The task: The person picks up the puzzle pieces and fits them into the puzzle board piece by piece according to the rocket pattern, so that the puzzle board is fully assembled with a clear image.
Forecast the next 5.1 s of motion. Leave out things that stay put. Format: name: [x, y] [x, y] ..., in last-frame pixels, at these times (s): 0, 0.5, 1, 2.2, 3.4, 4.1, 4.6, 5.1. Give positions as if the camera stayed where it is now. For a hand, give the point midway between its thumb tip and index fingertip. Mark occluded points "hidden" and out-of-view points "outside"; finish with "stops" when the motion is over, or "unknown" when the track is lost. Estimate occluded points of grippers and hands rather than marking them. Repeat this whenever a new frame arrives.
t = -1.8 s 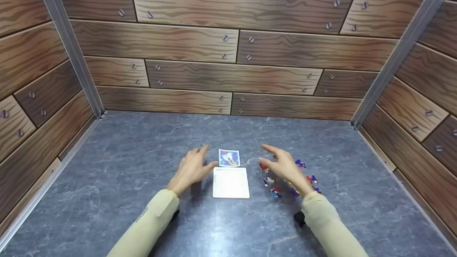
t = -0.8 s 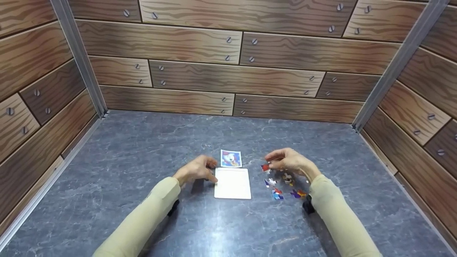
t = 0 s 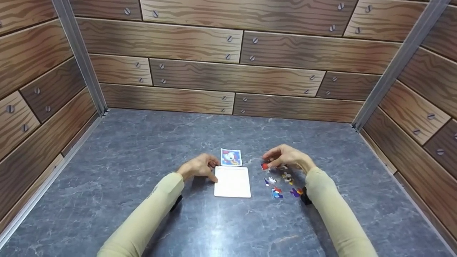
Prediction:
red corner puzzle piece: [266, 166] [266, 167] [266, 166] [262, 164] [243, 169] [233, 172] [227, 172] [224, 172]
right hand: [271, 165] [270, 169] [269, 170] [267, 164] [250, 168] [239, 172] [235, 173] [230, 174]

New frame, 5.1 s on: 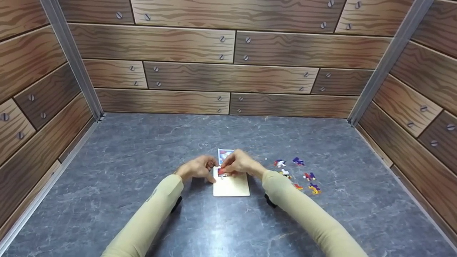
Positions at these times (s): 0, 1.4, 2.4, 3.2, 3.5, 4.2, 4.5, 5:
right hand: [228, 173] [230, 172] [235, 170] [260, 164] [271, 162] [285, 160] [287, 162] [286, 165]

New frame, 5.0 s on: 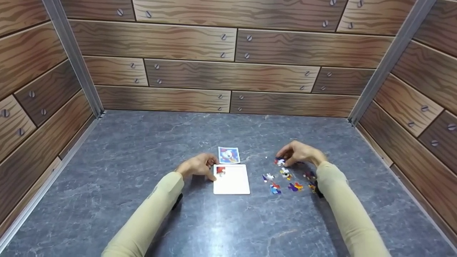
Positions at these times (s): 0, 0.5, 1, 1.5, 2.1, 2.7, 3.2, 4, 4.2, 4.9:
red, white and blue puzzle piece: [281, 162] [280, 161] [279, 157] [273, 157] [262, 158] [253, 160] [243, 165] [232, 169] stops
right hand: [286, 164] [286, 164] [284, 162] [279, 159] [268, 161] [259, 163] [252, 167] [242, 172] [241, 172] [238, 172]

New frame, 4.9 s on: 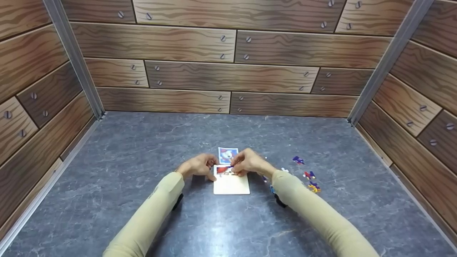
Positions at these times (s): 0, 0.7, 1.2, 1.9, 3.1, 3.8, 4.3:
right hand: [238, 172] [237, 172] [237, 169] [248, 163] [279, 156] [297, 159] [299, 162]

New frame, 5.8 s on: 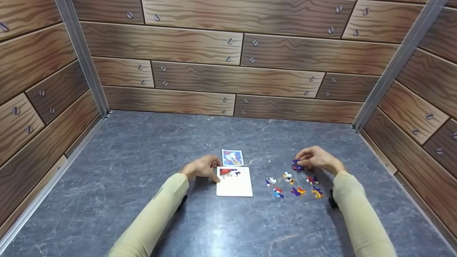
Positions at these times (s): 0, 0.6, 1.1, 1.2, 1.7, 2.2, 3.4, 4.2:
purple corner puzzle piece: [297, 165] [282, 164] [271, 164] [269, 163] [259, 167] [251, 168] [242, 172] [242, 174]
right hand: [302, 165] [288, 164] [276, 164] [275, 163] [266, 166] [258, 169] [249, 173] [248, 175]

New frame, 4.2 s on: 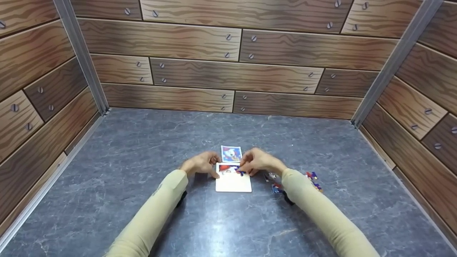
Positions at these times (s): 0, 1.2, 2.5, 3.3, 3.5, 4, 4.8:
white and purple puzzle piece: [271, 176] [271, 176] [271, 176] [267, 175] [267, 175] [267, 174] [262, 171]
right hand: [247, 171] [245, 173] [271, 175] [273, 178] [272, 177] [272, 178] [268, 173]

